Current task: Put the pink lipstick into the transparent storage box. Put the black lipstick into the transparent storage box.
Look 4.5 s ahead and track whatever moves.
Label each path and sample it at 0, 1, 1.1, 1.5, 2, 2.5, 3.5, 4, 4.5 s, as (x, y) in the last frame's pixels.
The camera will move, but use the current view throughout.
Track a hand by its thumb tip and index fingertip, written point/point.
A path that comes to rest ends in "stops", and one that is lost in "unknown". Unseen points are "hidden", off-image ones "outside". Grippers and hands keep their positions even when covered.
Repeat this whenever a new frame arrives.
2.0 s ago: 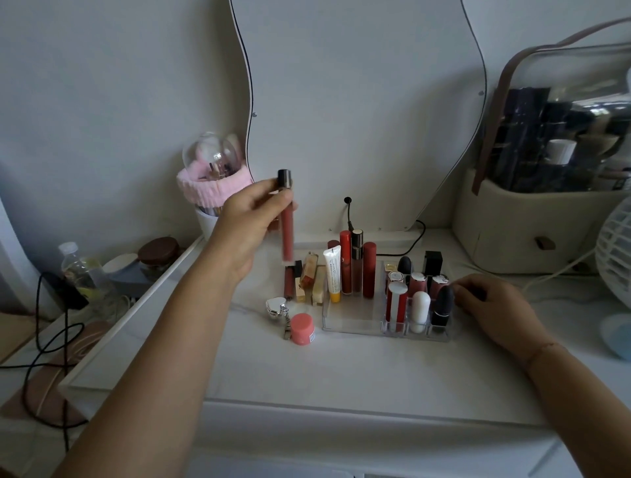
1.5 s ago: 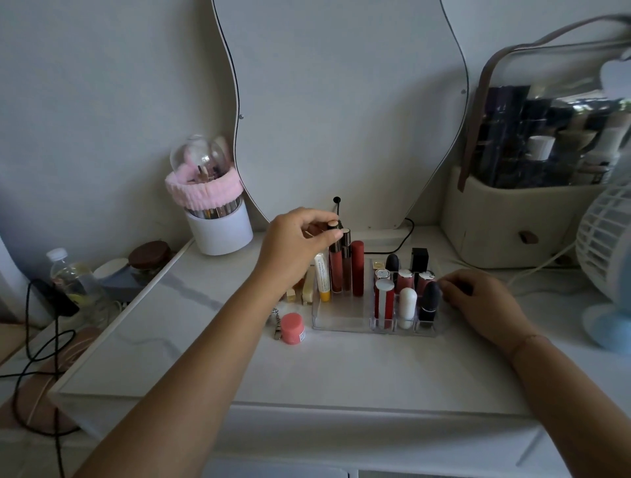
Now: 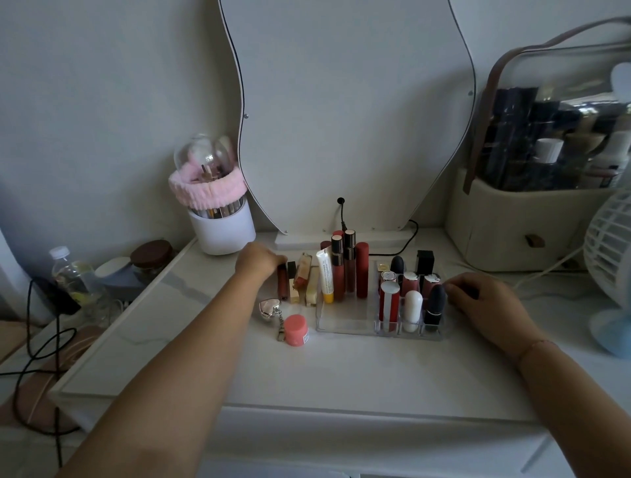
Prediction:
pink lipstick with black cap: (283, 281) (296, 229) (314, 239) (350, 264) (353, 269) stops
black and gold square lipstick: (293, 281) (293, 281) (293, 281) (293, 281) (293, 281) (293, 281) (273, 265) (374, 242) (378, 263)
left hand: (288, 257)/(275, 264) (290, 202)/(286, 186) (309, 214)/(307, 197) (359, 237)/(355, 226) (359, 250)/(355, 234) (313, 219)/(311, 212) (263, 240)/(267, 233) (369, 215)/(378, 201) (377, 231)/(387, 224)
right hand: (446, 285)/(442, 291) (425, 327)/(443, 270) (411, 333)/(431, 275) (416, 326)/(425, 282) stops

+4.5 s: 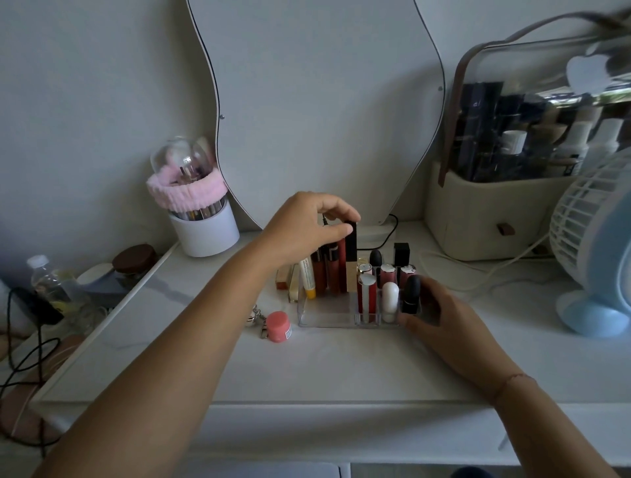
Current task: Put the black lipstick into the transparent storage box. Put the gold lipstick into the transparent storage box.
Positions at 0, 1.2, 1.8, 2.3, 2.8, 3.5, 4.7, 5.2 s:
black and gold square lipstick: (351, 256) (347, 271) stops
gold lipstick: (283, 277) (283, 277) (284, 272) (276, 253) (307, 287) (304, 284) (301, 290) (301, 290)
gold lipstick with red end: (294, 284) (294, 284) (294, 284) (294, 284) hidden hidden (305, 265) (331, 283)
left hand: (352, 226)/(360, 219) (351, 233)/(352, 221) (292, 256)/(285, 261) (269, 234)/(271, 221) (309, 275)/(309, 264) (298, 277)/(300, 260) (300, 253)/(301, 232) (335, 274)/(329, 267)

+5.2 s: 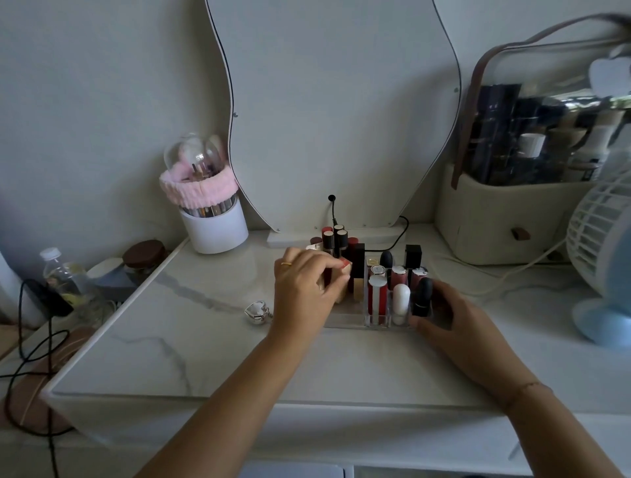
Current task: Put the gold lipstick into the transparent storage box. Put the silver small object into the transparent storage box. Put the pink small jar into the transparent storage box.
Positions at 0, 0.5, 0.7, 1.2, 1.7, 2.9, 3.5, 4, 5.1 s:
small silver trinket: (257, 312) (257, 312) (257, 312) (257, 312) (257, 312) (319, 282) (322, 304) (325, 310) hidden
small pink jar: (286, 326) (286, 326) (286, 326) (286, 326) (286, 326) (286, 326) (286, 326) (286, 326) (352, 293)
left hand: (346, 274)/(339, 267) (333, 273)/(332, 260) (329, 272)/(331, 257) (328, 283)/(330, 257) (261, 305)/(262, 285) (330, 293)/(315, 267) (338, 304)/(318, 292) (280, 303)/(275, 292) (360, 304)/(348, 279)

